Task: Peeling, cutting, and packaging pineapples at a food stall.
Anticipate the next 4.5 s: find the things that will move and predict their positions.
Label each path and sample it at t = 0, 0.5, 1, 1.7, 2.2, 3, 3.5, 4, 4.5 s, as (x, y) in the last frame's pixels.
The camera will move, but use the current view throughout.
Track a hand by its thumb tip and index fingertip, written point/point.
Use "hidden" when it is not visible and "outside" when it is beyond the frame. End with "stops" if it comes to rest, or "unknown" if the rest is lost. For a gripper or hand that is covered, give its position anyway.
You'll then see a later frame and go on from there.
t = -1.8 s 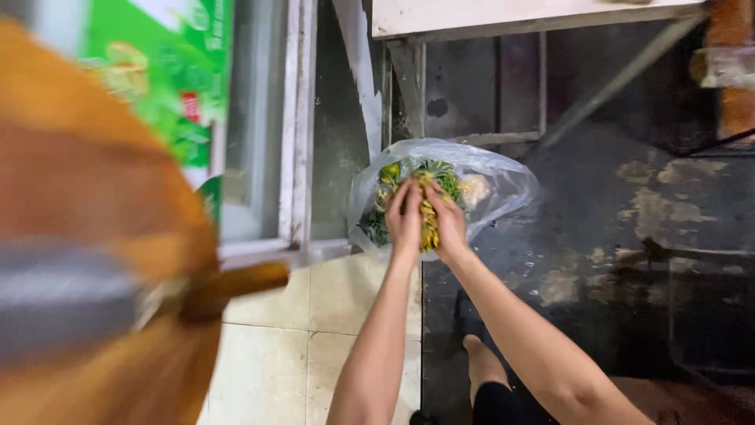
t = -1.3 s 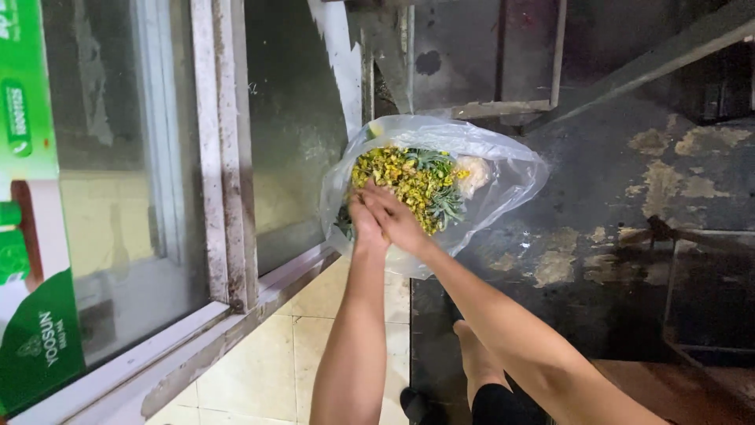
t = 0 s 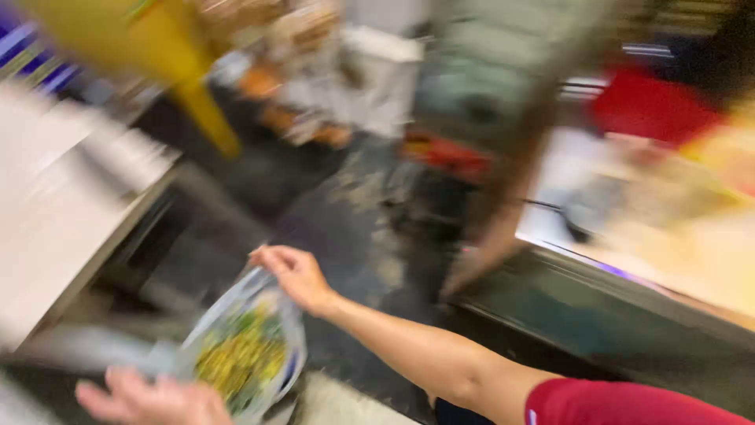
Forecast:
left hand: (126, 372)/(101, 368) (647, 326)/(610, 287) outside outside outside outside outside outside outside
right hand: (269, 256)/(259, 256) outside outside outside outside outside outside outside outside

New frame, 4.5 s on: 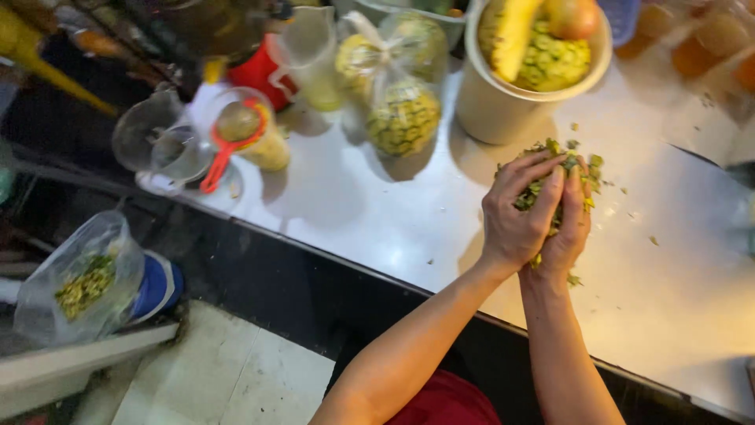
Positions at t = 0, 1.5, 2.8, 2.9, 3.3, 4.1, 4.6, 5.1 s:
pile of pineapple peel scraps: (552, 189) (53, 292) hidden hidden hidden hidden hidden hidden
small pineapple peel bits: hidden hidden hidden hidden hidden (554, 238) (560, 207) (513, 230)
left hand: (552, 177)/(554, 160) (31, 309)/(50, 300) outside (1, 284)/outside outside (427, 251)/(426, 228) (478, 216)/(484, 193) (461, 210)/(449, 183)
right hand: (574, 184)/(568, 157) (41, 277)/(58, 274) outside outside outside (618, 280)/(621, 275) (530, 223)/(557, 199) (570, 147)/(600, 123)

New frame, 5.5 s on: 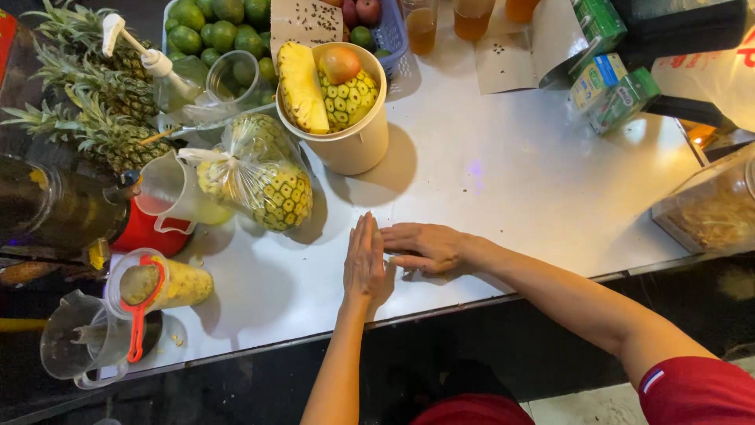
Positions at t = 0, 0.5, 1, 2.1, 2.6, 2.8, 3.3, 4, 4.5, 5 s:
small pineapple peel bits: (399, 253) (403, 258) (398, 267) hidden hidden hidden outside hidden hidden hidden
left hand: (375, 237)/(364, 214) (373, 252)/(384, 227) (309, 305)/(331, 271) (298, 400)/(278, 386) outside outside outside outside outside outside
right hand: (398, 260)/(378, 239) (402, 257)/(405, 222) (415, 256)/(444, 225) outside/(266, 422) outside outside outside outside outside outside

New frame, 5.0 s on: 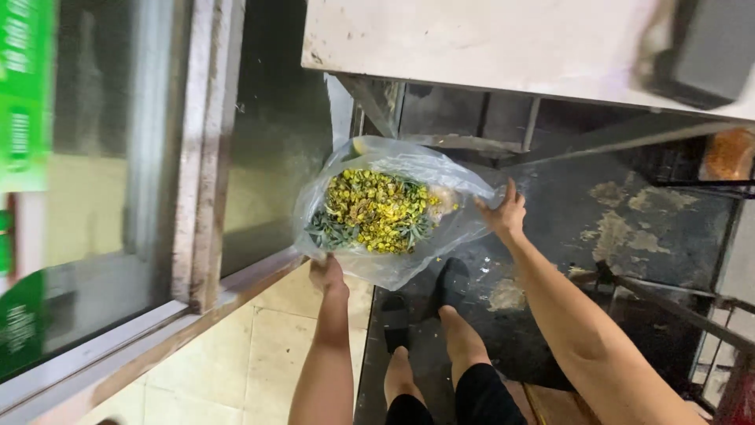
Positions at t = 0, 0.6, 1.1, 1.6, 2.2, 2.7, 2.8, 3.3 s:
clear plastic trash bag: (393, 210) (375, 209) (368, 217) (385, 221) (388, 216) (394, 229) (394, 229) (395, 240)
left hand: (328, 248)/(319, 255) (307, 245)/(310, 239) (298, 270)/(302, 257) (326, 201)/(297, 193) (306, 186)/(308, 189) (308, 196)/(305, 211) (310, 204)/(307, 221) (289, 230)/(290, 229)
right hand: (479, 202)/(506, 180) (414, 154)/(408, 152) (431, 154)/(442, 163) (458, 213)/(469, 217) (491, 206)/(488, 217) (499, 188)/(501, 200) (499, 193)/(502, 204) (495, 208)/(499, 212)

